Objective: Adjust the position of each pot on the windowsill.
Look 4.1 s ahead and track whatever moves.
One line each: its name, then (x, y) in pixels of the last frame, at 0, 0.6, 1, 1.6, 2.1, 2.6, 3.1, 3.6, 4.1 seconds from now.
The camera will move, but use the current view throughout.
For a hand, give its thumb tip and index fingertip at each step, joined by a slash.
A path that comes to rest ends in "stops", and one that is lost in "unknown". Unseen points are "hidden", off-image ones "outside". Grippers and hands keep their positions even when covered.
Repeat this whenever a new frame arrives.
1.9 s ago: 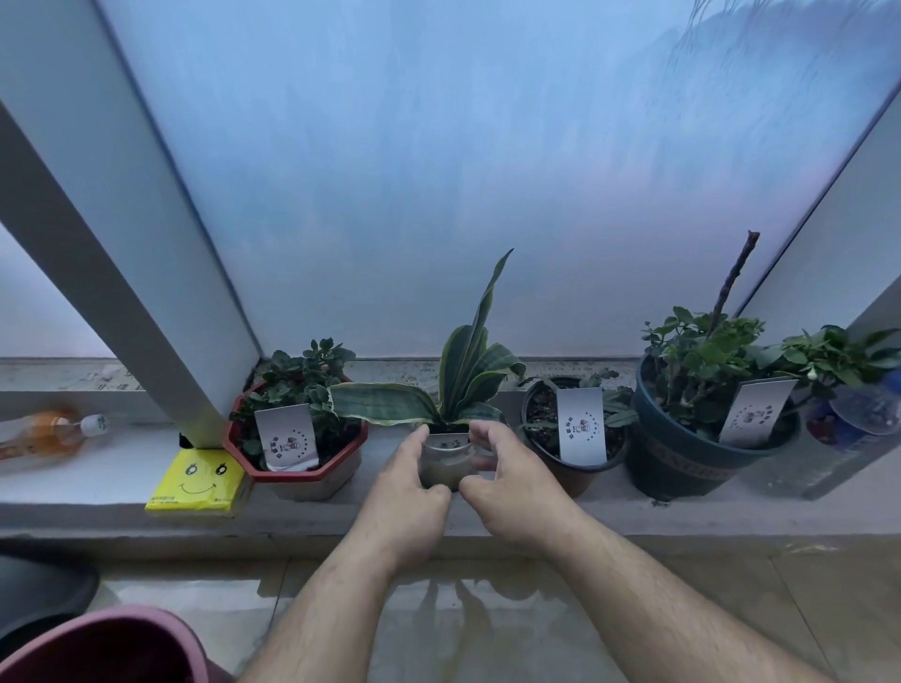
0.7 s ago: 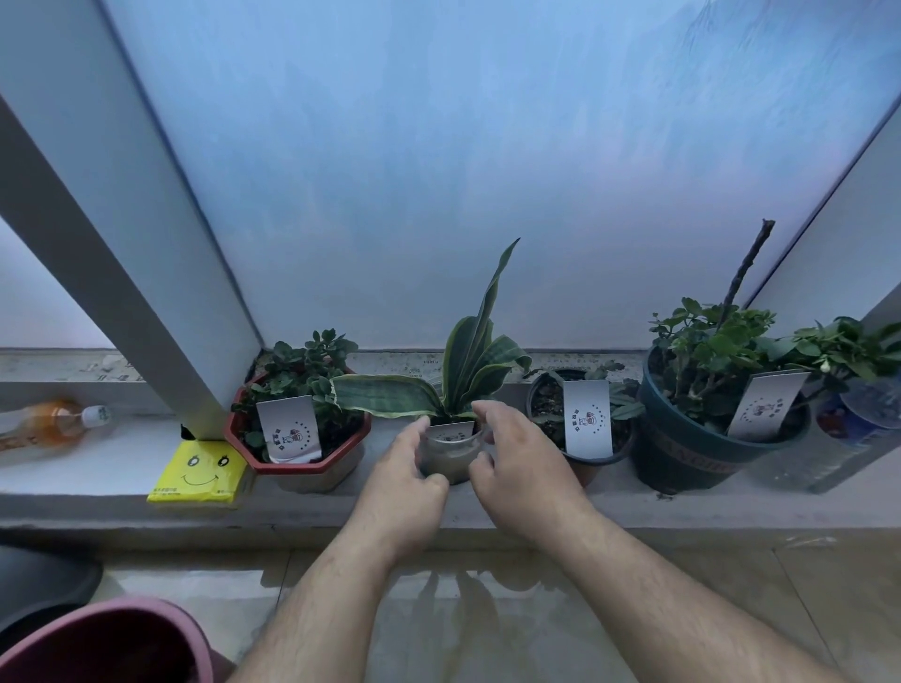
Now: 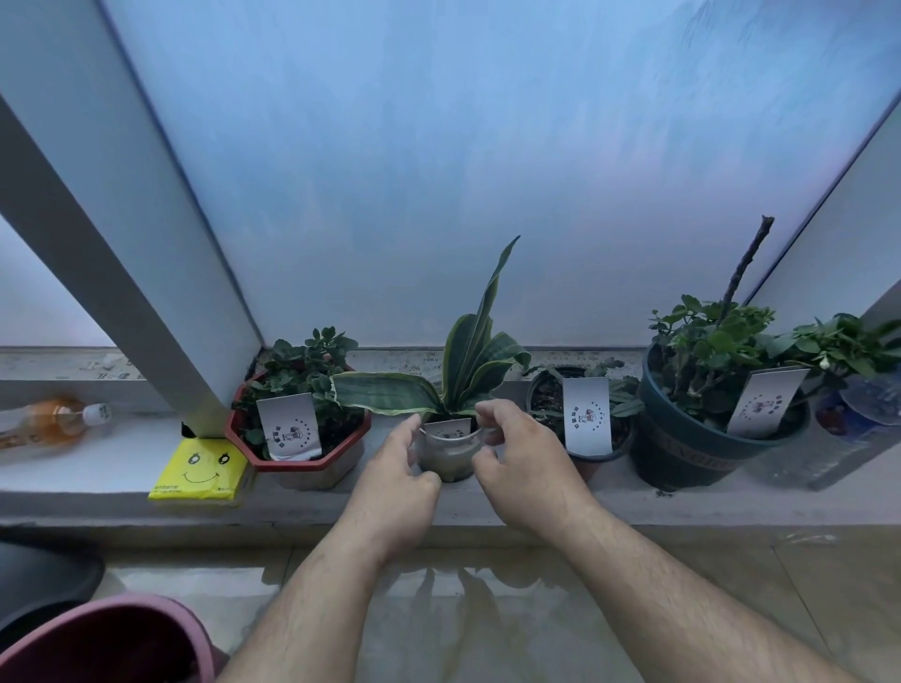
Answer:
left hand: (425, 471)/(420, 405) (432, 470)/(426, 406) (432, 471)/(426, 405) (432, 468)/(427, 402) (427, 461)/(423, 397) (478, 440)/(480, 396) (574, 468)/(564, 408) (585, 472)/(570, 407) (578, 467)/(573, 404)
right hand: (486, 445)/(476, 405) (485, 447)/(468, 408) (474, 426)/(466, 426) (478, 423)/(472, 430) (494, 432)/(481, 421) (607, 442)/(599, 407) (640, 438)/(633, 403) (621, 445)/(615, 414) (623, 440)/(621, 408)

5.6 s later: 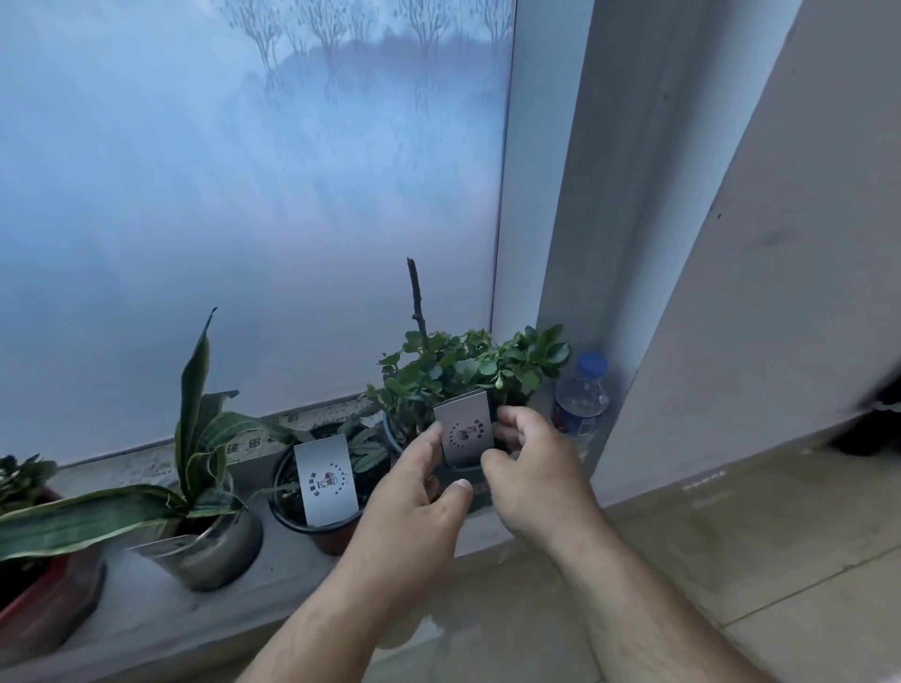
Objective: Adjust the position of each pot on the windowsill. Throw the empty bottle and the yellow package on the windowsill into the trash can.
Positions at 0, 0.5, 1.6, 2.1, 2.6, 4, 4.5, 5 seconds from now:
clear water bottle with blue cap: (579, 403) (579, 403) (579, 419) hidden hidden outside stops
left hand: (462, 484)/(472, 421) (463, 484)/(492, 430) (436, 439)/(437, 383) unknown
right hand: (490, 449)/(491, 401) (493, 449)/(498, 402) (587, 371)/(593, 350) unknown

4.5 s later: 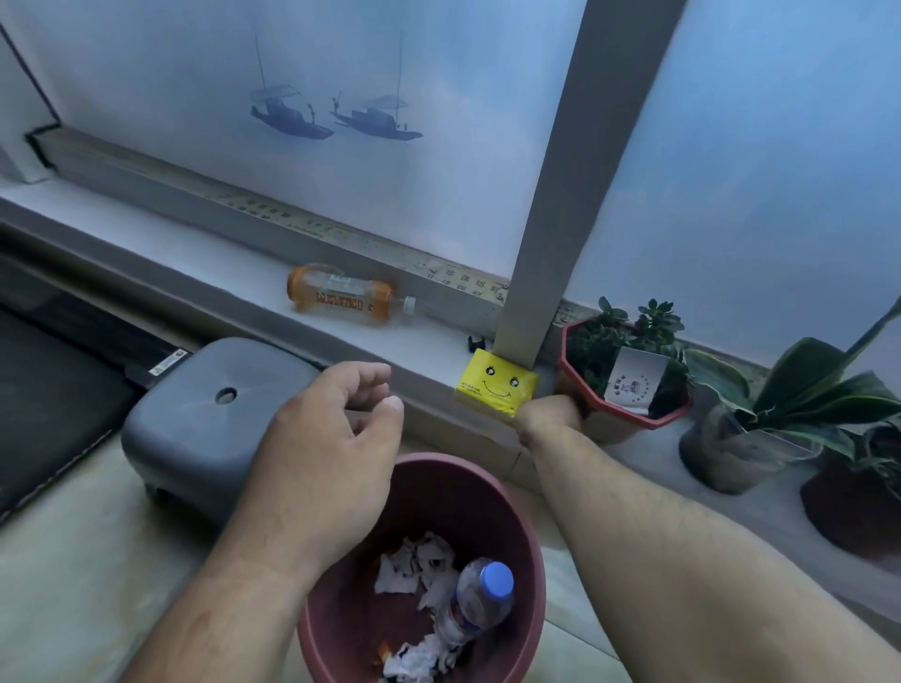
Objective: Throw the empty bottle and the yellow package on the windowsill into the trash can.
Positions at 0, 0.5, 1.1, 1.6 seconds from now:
yellow smiley-face package: (497, 384) (436, 494) (407, 593) (407, 593)
left hand: (393, 392)/(397, 362) (393, 395)/(392, 367) (365, 451)/(358, 415) (299, 553)/(318, 557)
right hand: (529, 417)/(528, 420) (488, 476)/(497, 496) (565, 527)/(562, 526) (543, 637)/(529, 622)

